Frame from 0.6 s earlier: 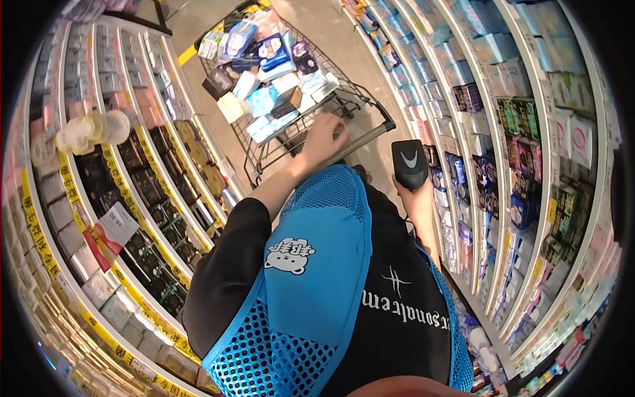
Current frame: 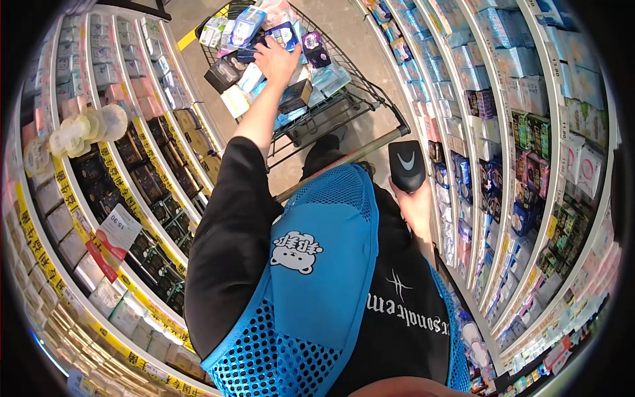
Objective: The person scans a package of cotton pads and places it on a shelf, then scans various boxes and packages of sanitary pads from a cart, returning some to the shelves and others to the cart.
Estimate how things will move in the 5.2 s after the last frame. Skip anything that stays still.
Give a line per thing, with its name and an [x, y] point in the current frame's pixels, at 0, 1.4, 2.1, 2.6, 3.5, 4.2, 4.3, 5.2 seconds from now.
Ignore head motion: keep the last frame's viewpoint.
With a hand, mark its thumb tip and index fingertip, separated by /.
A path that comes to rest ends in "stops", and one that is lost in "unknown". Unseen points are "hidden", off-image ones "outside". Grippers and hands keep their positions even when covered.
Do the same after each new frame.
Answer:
black handheld barcode scanner: [407, 166] [495, 231] [492, 258] [491, 265] [495, 264] [492, 262] [492, 265] [489, 269]
dark blue sanitary pad pack marked 350: [282, 38] [488, 235] [502, 265] [504, 264] [509, 265] [504, 267] [504, 271] [496, 266]
left hand: [298, 47]/[266, 42] [441, 212]/[478, 196] [463, 233]/[503, 217] [473, 241]/[500, 214] [491, 231]/[509, 206] [481, 245]/[498, 222] [481, 247]/[499, 225] [484, 214]/[475, 238]
right hand: [392, 181]/[400, 172] [480, 224]/[488, 217] [482, 250]/[488, 247] [485, 258]/[490, 253] [489, 256]/[492, 251] [488, 258]/[489, 251] [491, 261]/[491, 253] [482, 256]/[484, 257]

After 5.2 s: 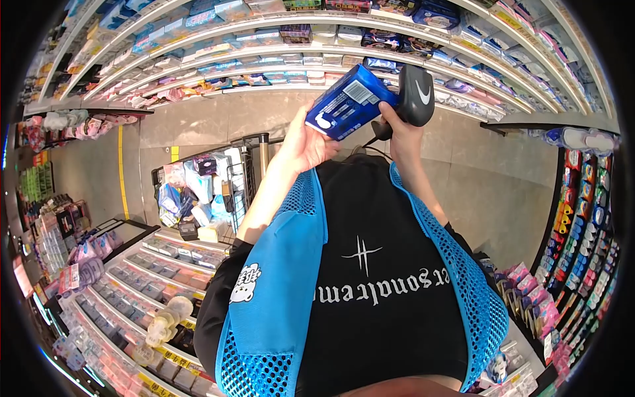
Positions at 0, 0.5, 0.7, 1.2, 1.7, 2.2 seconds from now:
black handheld barcode scanner: [415, 96] [418, 97] [411, 97] [390, 106] [351, 142] [355, 136]
dark blue sanitary pad pack marked 350: [350, 103] [354, 103] [341, 89] [295, 94] [279, 98] [286, 103]
left hand: [308, 98]/[343, 113] [317, 104]/[348, 122] [325, 106]/[325, 99] [271, 84]/[273, 76] [254, 89]/[258, 79] [262, 93]/[265, 85]
right hand: [380, 106]/[390, 101] [382, 105]/[392, 103] [378, 112]/[389, 105] [365, 126]/[369, 118] [346, 168]/[345, 138] [346, 159]/[349, 137]

